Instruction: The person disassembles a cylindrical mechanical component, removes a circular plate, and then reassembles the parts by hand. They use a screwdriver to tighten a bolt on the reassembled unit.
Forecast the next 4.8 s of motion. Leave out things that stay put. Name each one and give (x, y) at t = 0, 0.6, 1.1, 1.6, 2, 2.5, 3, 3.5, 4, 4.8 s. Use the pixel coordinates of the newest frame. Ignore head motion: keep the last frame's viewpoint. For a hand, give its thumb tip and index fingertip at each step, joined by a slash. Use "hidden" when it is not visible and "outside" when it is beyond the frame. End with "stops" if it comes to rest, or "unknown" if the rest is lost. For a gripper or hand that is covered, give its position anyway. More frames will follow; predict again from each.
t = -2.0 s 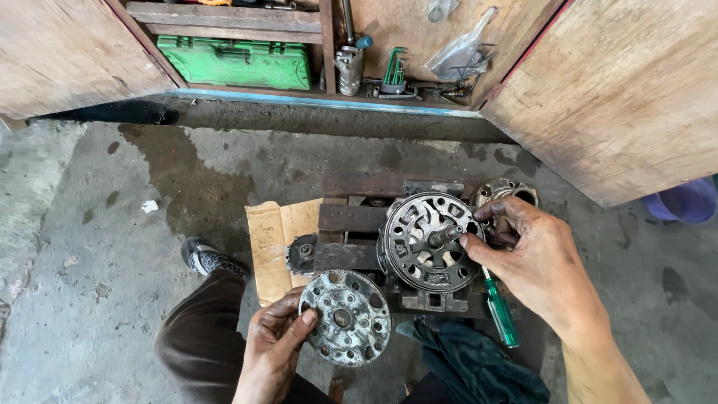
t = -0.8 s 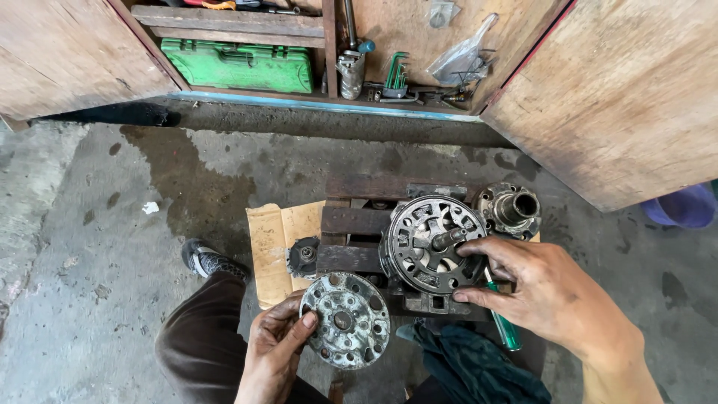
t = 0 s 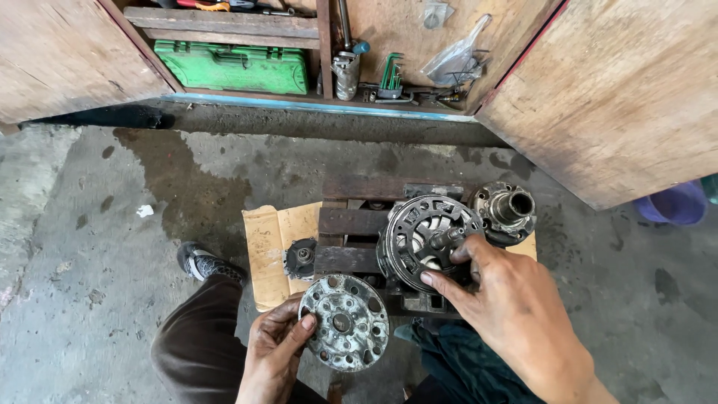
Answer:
dark spoked round gasket: (438, 242) (441, 244) (440, 244) (440, 244) (444, 242) (441, 241) (433, 237) (435, 231) (434, 222) (434, 229)
right hand: (436, 283)/(464, 266) (441, 295)/(466, 266) (423, 291)/(449, 276) (412, 278)/(449, 277) (442, 307)/(449, 264) (440, 294)/(442, 270) (428, 284)/(433, 267) (424, 273)/(431, 254) (431, 267)/(437, 242) (421, 268)/(434, 252)

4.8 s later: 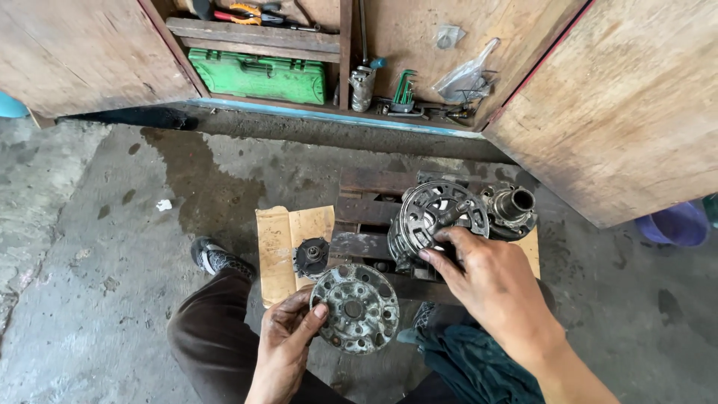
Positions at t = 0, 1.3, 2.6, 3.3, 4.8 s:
dark spoked round gasket: (444, 221) (446, 228) (442, 237) (454, 221) (454, 221)
right hand: (431, 257)/(444, 242) (452, 276)/(457, 242) (458, 299)/(457, 270) (480, 284)/(476, 267) (486, 270)/(491, 234)

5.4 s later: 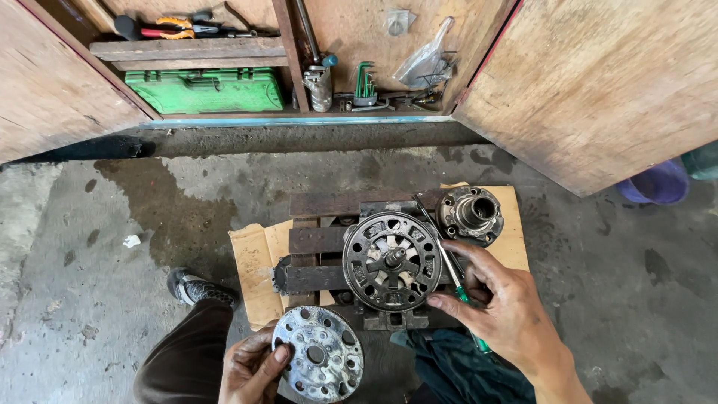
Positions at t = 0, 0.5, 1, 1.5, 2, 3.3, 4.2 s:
dark spoked round gasket: (393, 261) (393, 261) (393, 261) (393, 261) (393, 261) (383, 261) (377, 265)
right hand: (431, 305)/(441, 243) (431, 309)/(443, 250) (438, 306)/(440, 256) (420, 316)/(432, 246) (398, 326)/(437, 232) (440, 303)/(417, 281) (415, 316)/(396, 278)

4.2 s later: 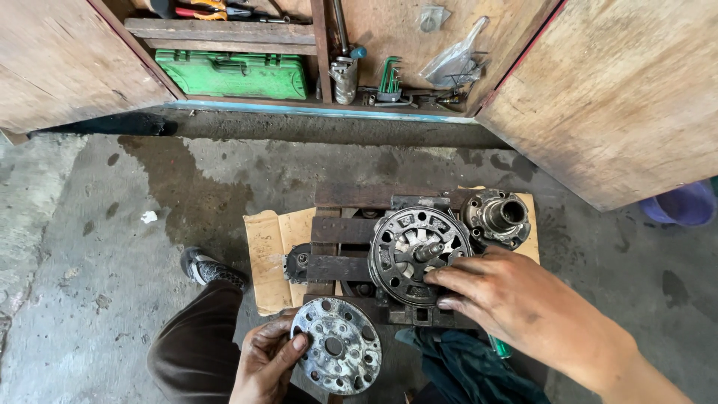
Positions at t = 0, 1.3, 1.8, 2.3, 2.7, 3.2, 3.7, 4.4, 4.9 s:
dark spoked round gasket: (421, 255) (422, 257) (423, 256) (425, 255) (425, 254) (432, 248) (473, 261) (519, 194) (466, 230)
right hand: (447, 310)/(433, 270) (462, 306)/(446, 281) (459, 306)/(444, 279) (456, 305)/(444, 277) (455, 305)/(444, 274) (461, 307)/(455, 279) (490, 293)/(477, 263) (574, 202)/(546, 162) (503, 223)/(483, 207)

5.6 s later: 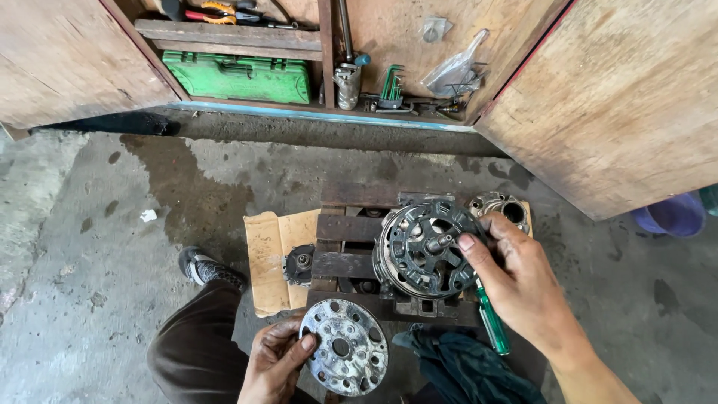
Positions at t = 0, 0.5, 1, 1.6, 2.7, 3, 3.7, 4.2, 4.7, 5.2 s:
right hand: (464, 244)/(460, 237) (458, 247)/(469, 248) (462, 255)/(469, 225) (457, 255)/(462, 224) (461, 255)/(453, 223) (460, 255)/(453, 222) (530, 252)/(497, 224) (494, 259)/(513, 234) (480, 259)/(476, 224) (472, 263)/(474, 218)

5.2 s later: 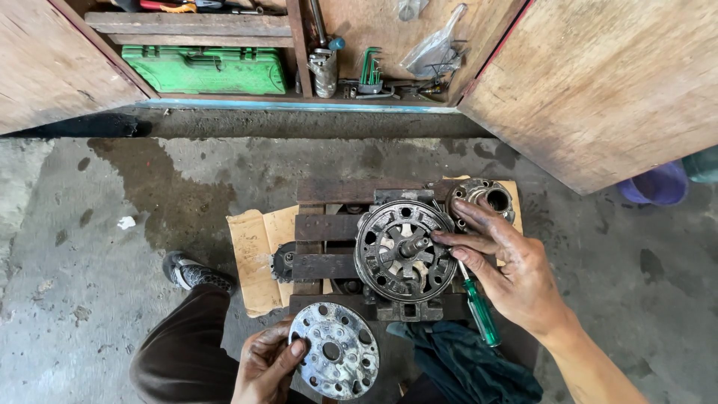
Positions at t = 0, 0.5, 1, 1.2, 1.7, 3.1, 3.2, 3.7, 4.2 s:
left hand: (302, 346)/(314, 327) (303, 348)/(314, 330) (303, 348)/(313, 331) (303, 348)/(313, 328) (301, 355)/(310, 335) (300, 357)/(310, 335) (301, 357)/(308, 336) (302, 357)/(309, 338) (295, 353)/(299, 338)
right hand: (455, 259)/(454, 211) (460, 261)/(455, 216) (454, 260)/(448, 224) (457, 243)/(444, 206) (454, 245)/(445, 225) (457, 235)/(444, 224) (455, 239)/(444, 229) (455, 237)/(442, 227) (456, 251)/(445, 230)

